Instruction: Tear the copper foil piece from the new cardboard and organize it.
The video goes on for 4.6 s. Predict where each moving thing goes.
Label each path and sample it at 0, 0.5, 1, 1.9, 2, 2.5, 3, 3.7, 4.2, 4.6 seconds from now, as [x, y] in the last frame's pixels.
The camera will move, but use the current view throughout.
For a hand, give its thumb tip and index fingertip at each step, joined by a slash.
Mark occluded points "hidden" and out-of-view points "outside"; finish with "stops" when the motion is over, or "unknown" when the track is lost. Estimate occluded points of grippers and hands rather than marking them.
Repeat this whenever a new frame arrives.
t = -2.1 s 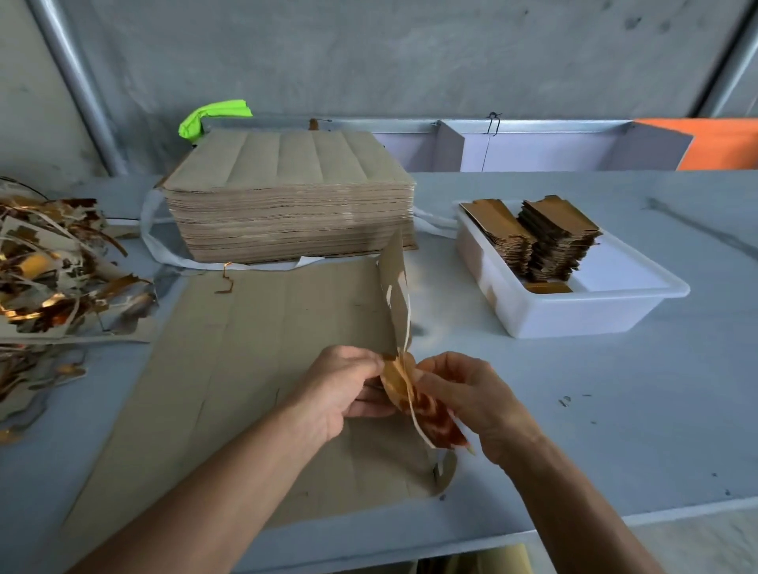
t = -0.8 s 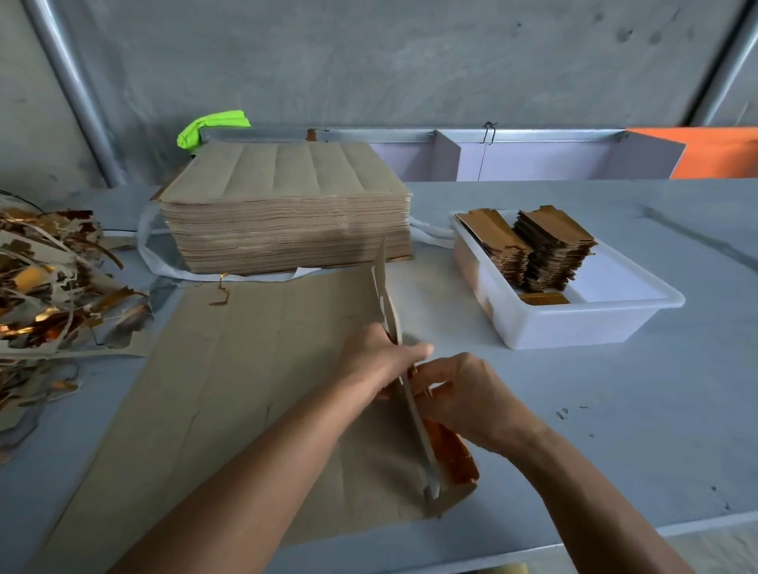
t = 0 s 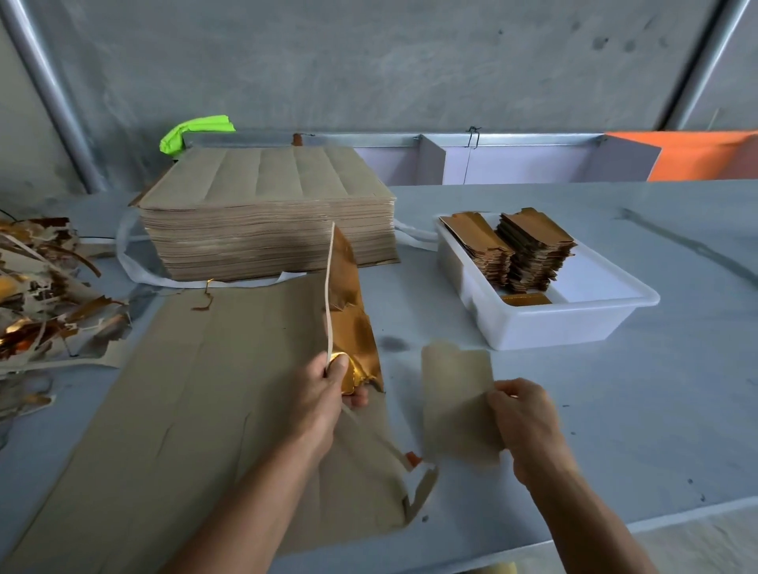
large die-cut cardboard sheet with copper foil backing: [219, 414] [218, 405] [230, 384] [195, 398] [192, 398] [177, 404] [187, 412] [187, 405] [178, 414] [209, 436]
bunch of small copper foil cardboard pieces: [458, 402] [424, 345] [392, 359] [360, 384] [363, 384] [423, 348] [379, 313] [381, 329] [367, 338] [421, 324]
left hand: [343, 356]/[350, 370] [336, 340]/[344, 363] [358, 339]/[376, 355] [358, 288]/[329, 307] [323, 284]/[321, 315] [287, 297]/[291, 312] [348, 300]/[353, 313] [347, 326]/[344, 336] [375, 255]/[321, 252] [252, 271]/[264, 275]
right hand: [496, 403]/[482, 407] [434, 338]/[426, 341] [354, 326]/[373, 355] [358, 338]/[348, 351] [358, 338]/[355, 351] [440, 332]/[455, 295] [367, 286]/[358, 294] [380, 313]/[382, 317] [377, 301]/[365, 308] [435, 309]/[435, 308]

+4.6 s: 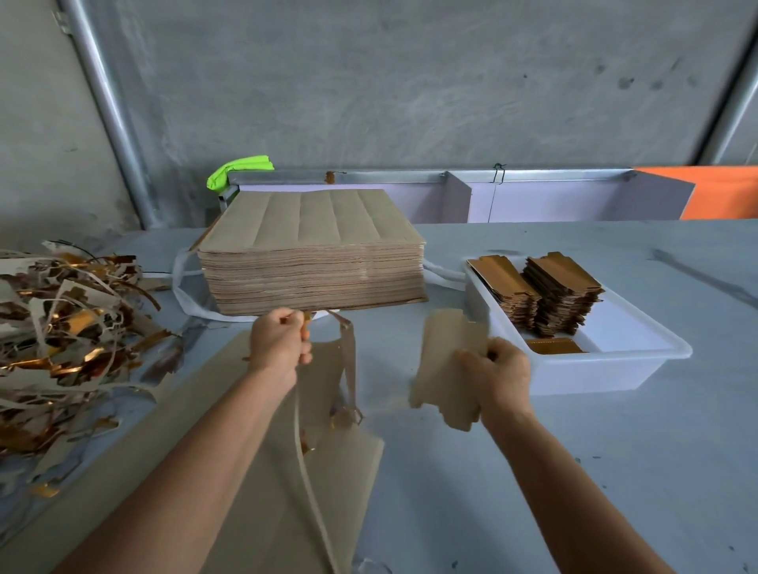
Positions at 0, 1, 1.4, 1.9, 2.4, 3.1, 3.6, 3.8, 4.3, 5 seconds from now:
large die-cut cardboard sheet with copper foil backing: [255, 467] [266, 459] [293, 487] [345, 484] [362, 480] [333, 469] [327, 470] [329, 471] [308, 467] [243, 493]
bunch of small copper foil cardboard pieces: [450, 369] [389, 368] [437, 333] [452, 335] [410, 322] [405, 335] [388, 319] [419, 327] [438, 410] [394, 448]
left hand: [297, 313]/[308, 319] [349, 318]/[319, 284] [332, 367]/[326, 363] [361, 355]/[362, 328] [414, 389]/[393, 356] [367, 363]/[375, 347] [380, 370]/[366, 333] [364, 351]/[358, 313] [317, 317]/[326, 276] [304, 394]/[327, 362]
right hand: [464, 355]/[464, 355] [408, 351]/[406, 355] [462, 325]/[462, 323] [477, 324]/[496, 296] [428, 324]/[446, 302] [435, 329]/[426, 269] [381, 336]/[397, 317] [417, 327]/[428, 314] [436, 401]/[425, 399] [395, 426]/[382, 426]

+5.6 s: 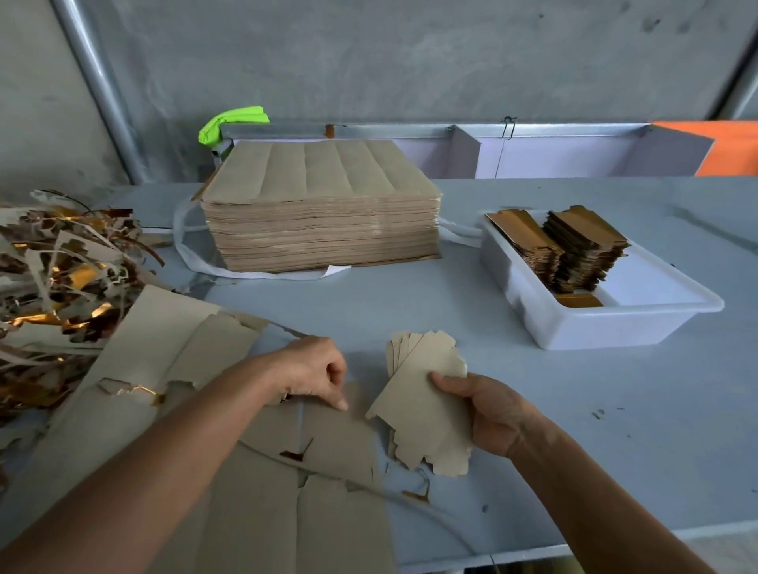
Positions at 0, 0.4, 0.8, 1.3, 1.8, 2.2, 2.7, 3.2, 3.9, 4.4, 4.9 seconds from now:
large die-cut cardboard sheet with copper foil backing: [237, 456] [230, 479] [230, 479] [252, 475] [263, 454] [290, 462] [294, 456] [291, 449] [283, 432] [257, 433] [246, 429]
bunch of small copper foil cardboard pieces: [423, 400] [426, 403] [428, 402] [415, 402] [422, 420] [460, 383] [494, 345] [530, 322] [455, 408] [439, 422] [463, 387]
left hand: [346, 409]/[336, 395] [331, 339]/[340, 302] [297, 433]/[309, 366] [353, 383]/[364, 368] [341, 371]/[355, 359] [421, 398]/[411, 405] [439, 496]/[424, 428] [410, 449]/[384, 448] [382, 372]/[382, 389] [398, 367]/[398, 367] [429, 464]/[413, 392]
right hand: [429, 379]/[419, 380] [432, 382]/[422, 381] [438, 381]/[420, 378] [419, 380]/[406, 378] [431, 407]/[412, 396] [472, 364]/[462, 355] [505, 332]/[502, 317] [540, 314]/[527, 302] [429, 385]/[416, 360] [426, 416]/[417, 394] [460, 373]/[463, 366]

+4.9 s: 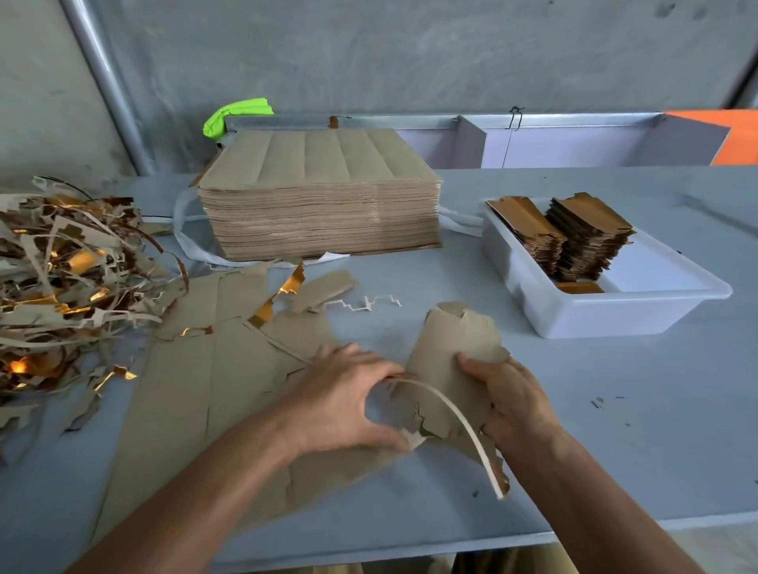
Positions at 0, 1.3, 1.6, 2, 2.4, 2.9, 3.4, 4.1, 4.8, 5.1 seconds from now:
large die-cut cardboard sheet with copper foil backing: [231, 408] [220, 398] [222, 402] [269, 414] [289, 401] [275, 373] [278, 382] [278, 372] [312, 389] [322, 402]
bunch of small copper foil cardboard pieces: [456, 373] [416, 390] [401, 442] [422, 418] [424, 403] [438, 383] [451, 352] [452, 346] [449, 339] [439, 336]
left hand: [418, 447]/[406, 377] [312, 322]/[360, 349] [370, 341]/[411, 385] [220, 283]/[260, 326] [276, 363]/[289, 332] [404, 356]/[449, 360] [407, 405]/[397, 372] [393, 352]/[374, 323] [329, 316]/[321, 309] [339, 318]/[341, 324]
right hand: [454, 358]/[457, 352] [416, 360]/[393, 357] [362, 375]/[365, 402] [386, 386]/[382, 400] [430, 369]/[436, 383] [444, 360]/[440, 371] [470, 335]/[462, 341] [463, 340]/[494, 312] [459, 339]/[446, 332] [452, 329]/[448, 320]

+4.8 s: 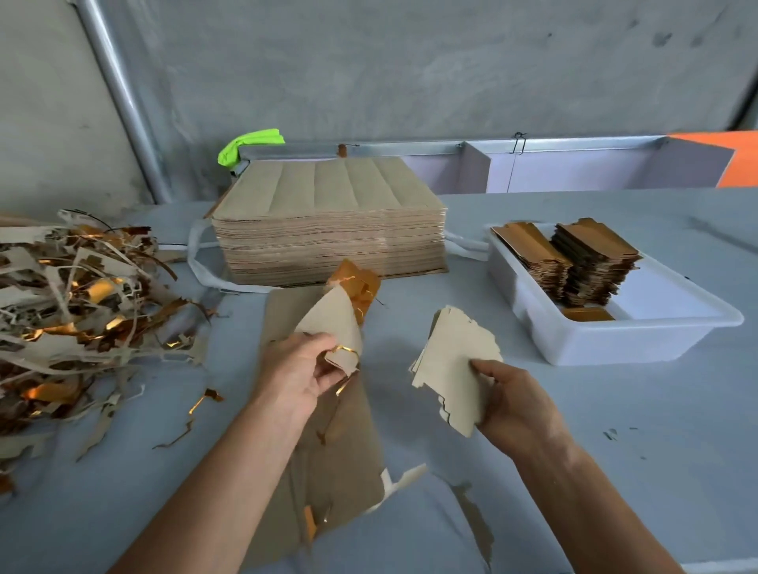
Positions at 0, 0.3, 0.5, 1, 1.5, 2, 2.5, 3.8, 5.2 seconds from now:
large die-cut cardboard sheet with copper foil backing: [320, 420] [330, 434] [322, 433] [320, 432] [338, 438] [337, 439] [331, 418] stops
bunch of small copper foil cardboard pieces: [456, 367] [446, 364] [445, 356] [437, 365] [423, 383] [435, 377] [442, 355] [458, 344] [480, 342]
left hand: [337, 344]/[329, 337] [346, 346]/[348, 353] [364, 348]/[362, 347] [362, 370]/[373, 349] [396, 311]/[389, 351] [346, 339]/[352, 334] [415, 434]/[403, 424] [439, 372]/[444, 366] [377, 337]/[363, 353]
right hand: [466, 368]/[453, 360] [459, 357]/[455, 348] [456, 337]/[458, 322] [436, 329]/[426, 344] [403, 351]/[401, 355] [425, 331]/[422, 365] [446, 336]/[454, 355] [468, 331]/[472, 347] [487, 328]/[497, 309]

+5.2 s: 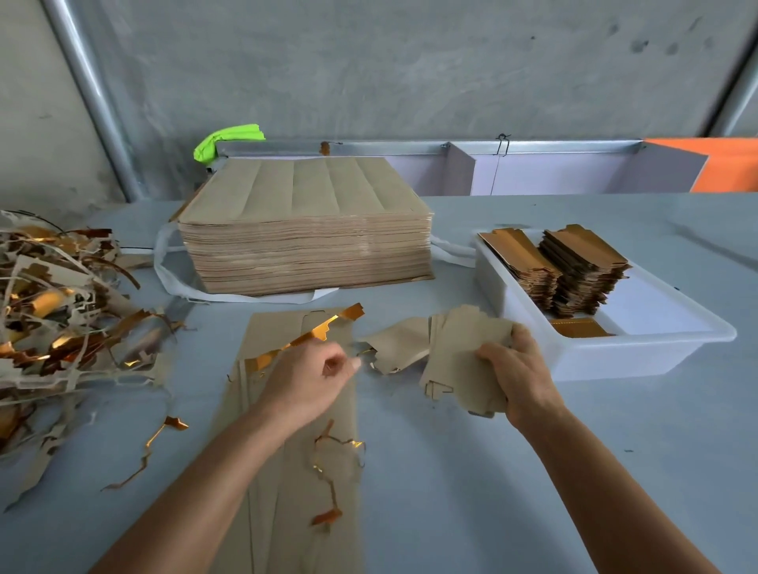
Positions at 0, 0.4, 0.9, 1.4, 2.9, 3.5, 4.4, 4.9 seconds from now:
large die-cut cardboard sheet with copper foil backing: [296, 444] [296, 444] [296, 444] [296, 444] [296, 444] [318, 417] [318, 421] [317, 445]
bunch of small copper foil cardboard pieces: [469, 359] [483, 360] [485, 351] [441, 327] [453, 338] [468, 360] [419, 354] [403, 340]
left hand: [359, 356]/[343, 374] [408, 350]/[372, 319] [388, 305]/[390, 313] [395, 298]/[426, 309] [428, 336]/[399, 317] [354, 265]/[366, 284] [265, 269]/[280, 275] [330, 321]/[324, 287]
right hand: [477, 344]/[487, 323] [488, 360]/[497, 347] [496, 345]/[482, 329] [451, 322]/[444, 313] [459, 335]/[456, 337] [473, 344]/[484, 330] [406, 324]/[413, 342] [394, 316]/[400, 337]

